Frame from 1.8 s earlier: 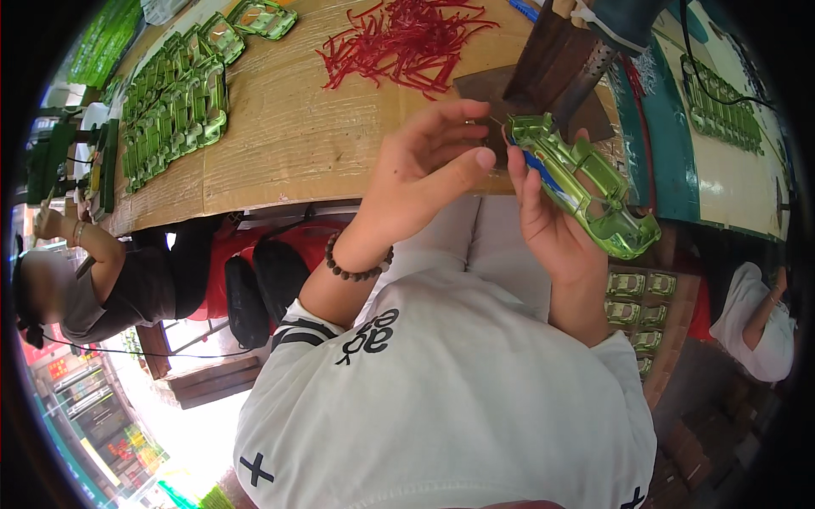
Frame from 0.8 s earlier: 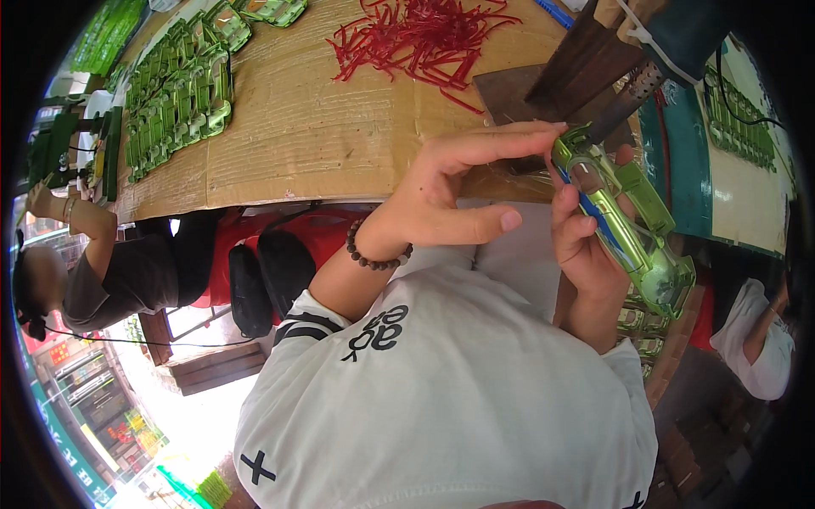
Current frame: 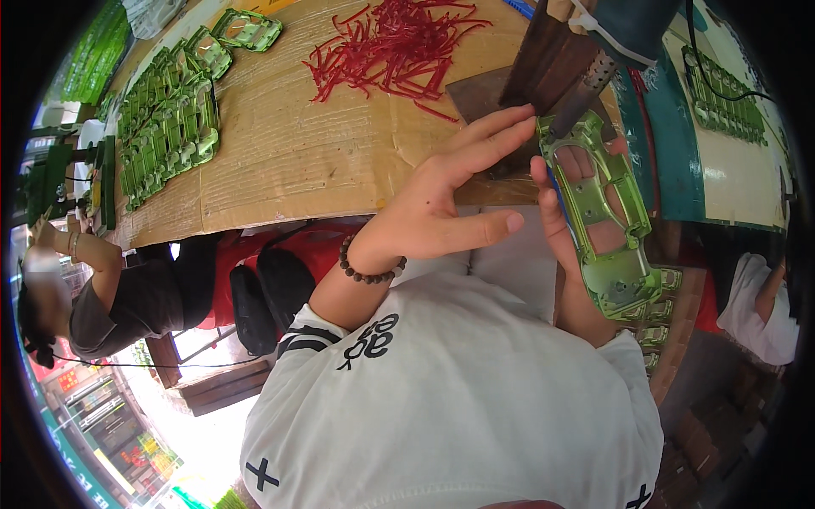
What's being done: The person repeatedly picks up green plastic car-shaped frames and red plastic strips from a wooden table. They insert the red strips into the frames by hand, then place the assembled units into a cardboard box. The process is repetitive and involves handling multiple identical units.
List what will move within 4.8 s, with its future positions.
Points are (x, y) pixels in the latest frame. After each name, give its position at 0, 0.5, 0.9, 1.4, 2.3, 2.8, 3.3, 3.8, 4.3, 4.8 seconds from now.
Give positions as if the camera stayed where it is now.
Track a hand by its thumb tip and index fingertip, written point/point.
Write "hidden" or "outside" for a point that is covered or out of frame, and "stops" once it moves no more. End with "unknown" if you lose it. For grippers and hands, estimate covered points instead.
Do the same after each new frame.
green plastic car frame: (595, 214) (601, 219) (599, 217) (591, 216) (597, 454) hidden hidden hidden hidden hidden
green plastic car frame: (205, 120) (205, 120) (205, 120) (205, 120) (205, 120) (205, 120) (286, 52) (264, 66) (261, 183) (290, 205)
left hand: (514, 227)/(533, 129) (512, 234)/(539, 137) (505, 232)/(536, 138) (492, 223)/(520, 137) (334, 73)/(345, 37) (354, 149)/(352, 121) (315, 67)/(292, 59) (295, 94)/(280, 97) (311, 210)/(309, 198) (342, 234)/(339, 224)
right hand: (622, 143)/(561, 122) (626, 148)/(570, 132) (621, 146)/(565, 131) (605, 143)/(563, 132) (601, 453)/(600, 460) (616, 429)/(616, 434) (483, 237)/(482, 227) (443, 140)/(436, 133) (443, 182)/(427, 159) (459, 218)/(453, 207)

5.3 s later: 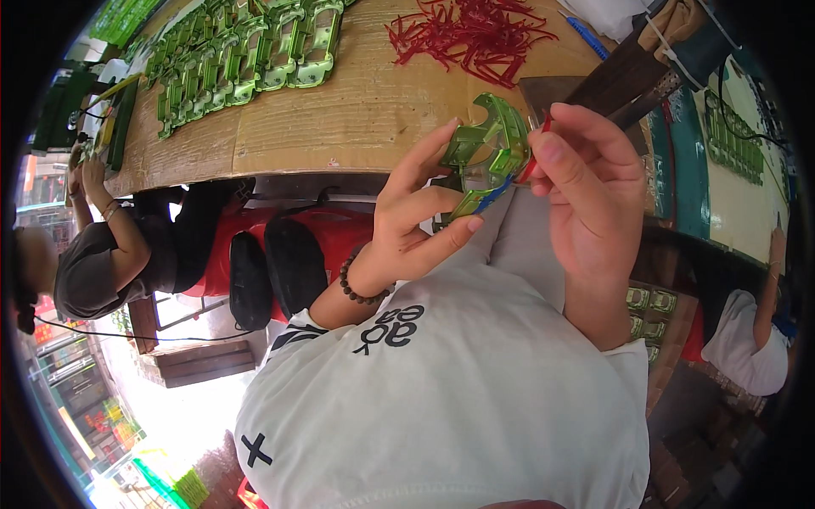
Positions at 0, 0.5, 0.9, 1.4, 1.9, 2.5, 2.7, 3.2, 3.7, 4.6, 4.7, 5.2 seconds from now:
green plastic car frame: (485, 159) (480, 170) (481, 187) (485, 199) (510, 213) (516, 207) (521, 204) (528, 182) (631, 187) (673, 171) (676, 171) (663, 185)
red plastic strip: (534, 151) (534, 154) (527, 169) (530, 163) (539, 211) (534, 210) (533, 195) hidden hidden hidden hidden hidden
left hand: (474, 220)/(467, 209) (471, 233)/(463, 219) (472, 252)/(467, 240) (475, 263)/(472, 249) (459, 276)/(455, 257) (460, 276)/(461, 257) (460, 269)/(468, 254) (484, 258)/(485, 218) (551, 163)/(553, 103) (544, 216)/(581, 125) (548, 222)/(583, 129) (545, 203)/(578, 119)
right hand: (554, 147)/(557, 104) (547, 129)/(541, 97) (529, 139)/(529, 116) (511, 200)/(532, 142) (517, 267)/(550, 195) (499, 253)/(545, 178) (491, 243)/(537, 181) (502, 209)/(543, 155) (616, 167)/(591, 140) (638, 168)/(597, 134) (635, 171)/(594, 135) (651, 163)/(597, 135)

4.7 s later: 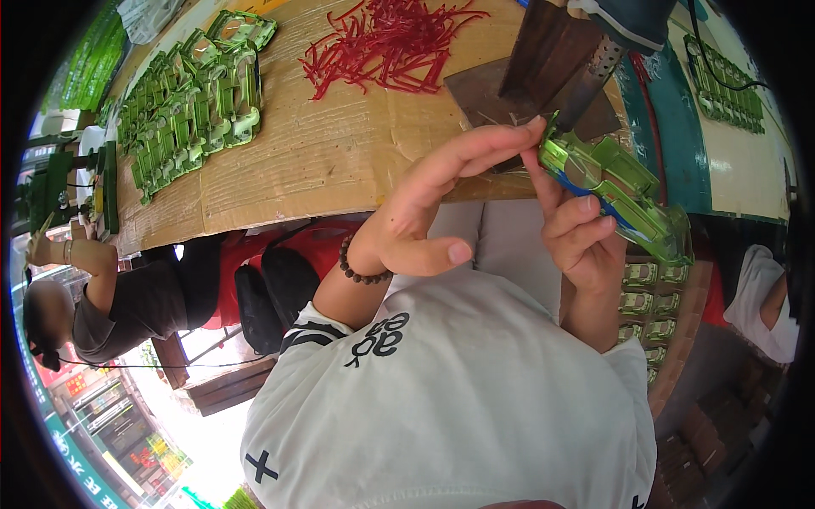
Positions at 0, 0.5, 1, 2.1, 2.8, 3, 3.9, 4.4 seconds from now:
green plastic car frame: (613, 193) (597, 203) (607, 205) (623, 299) hidden hidden hidden hidden
green plastic car frame: (246, 94) (246, 94) (246, 94) (246, 94) (246, 94) (246, 94) (292, 132) (286, 139)
left hand: (472, 256)/(514, 127) (481, 225)/(506, 116) (481, 230)/(518, 128) (361, 160)/(339, 89) (329, 198)/(303, 162) (294, 197)/(273, 171) (317, 156)/(294, 151) (312, 157)/(288, 159)
right hand: (602, 156)/(540, 125) (624, 140)/(547, 122) (631, 141)/(561, 125) (638, 306)/(629, 278) (706, 270)/(709, 276) (719, 268)/(722, 273) (419, 119)/(407, 101) (406, 125)/(402, 119)

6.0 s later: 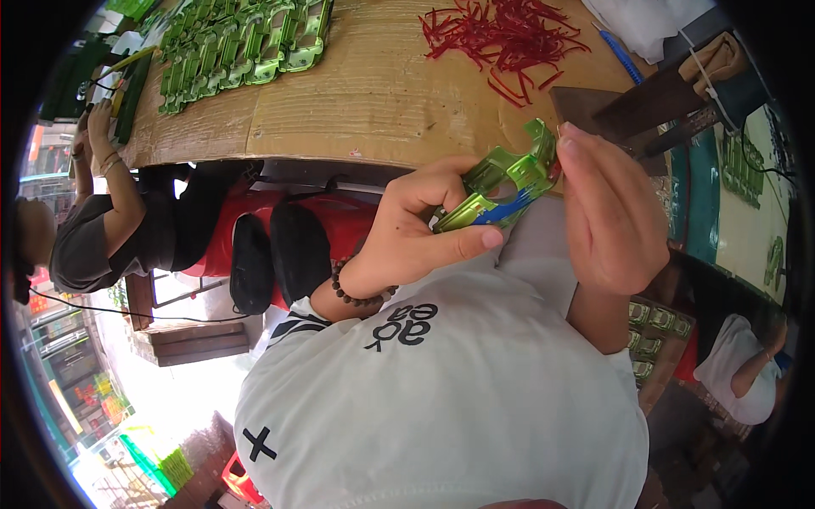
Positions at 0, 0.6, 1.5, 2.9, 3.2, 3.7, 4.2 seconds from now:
green plastic car frame: (499, 182) (506, 221) (512, 261) (521, 197) (523, 192) (521, 203) (512, 206)
red plastic strip: (556, 168) (570, 187) hidden (573, 187) (575, 194) (576, 207) (558, 203)
left hand: (495, 241)/(454, 226) (459, 236)/(523, 219) (460, 254)/(524, 270) (521, 252)/(486, 238) (519, 254)/(475, 233) (511, 262)/(477, 237) (502, 270)/(473, 242)
right hand: (563, 161)/(571, 134) (569, 204)/(608, 207) (596, 254)/(593, 239) (548, 213)/(596, 181) (551, 222)/(586, 187) (527, 244)/(574, 219) (505, 249)/(565, 210)

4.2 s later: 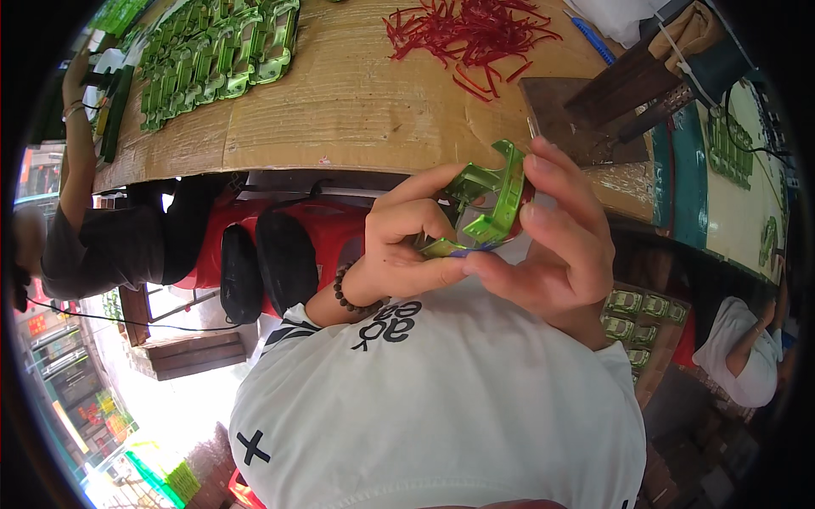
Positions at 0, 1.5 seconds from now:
green plastic car frame: (478, 204) (631, 205)
left hand: (475, 269)/(444, 242) (556, 141)/(567, 104)
right hand: (471, 248)/(526, 204) (629, 167)/(597, 139)

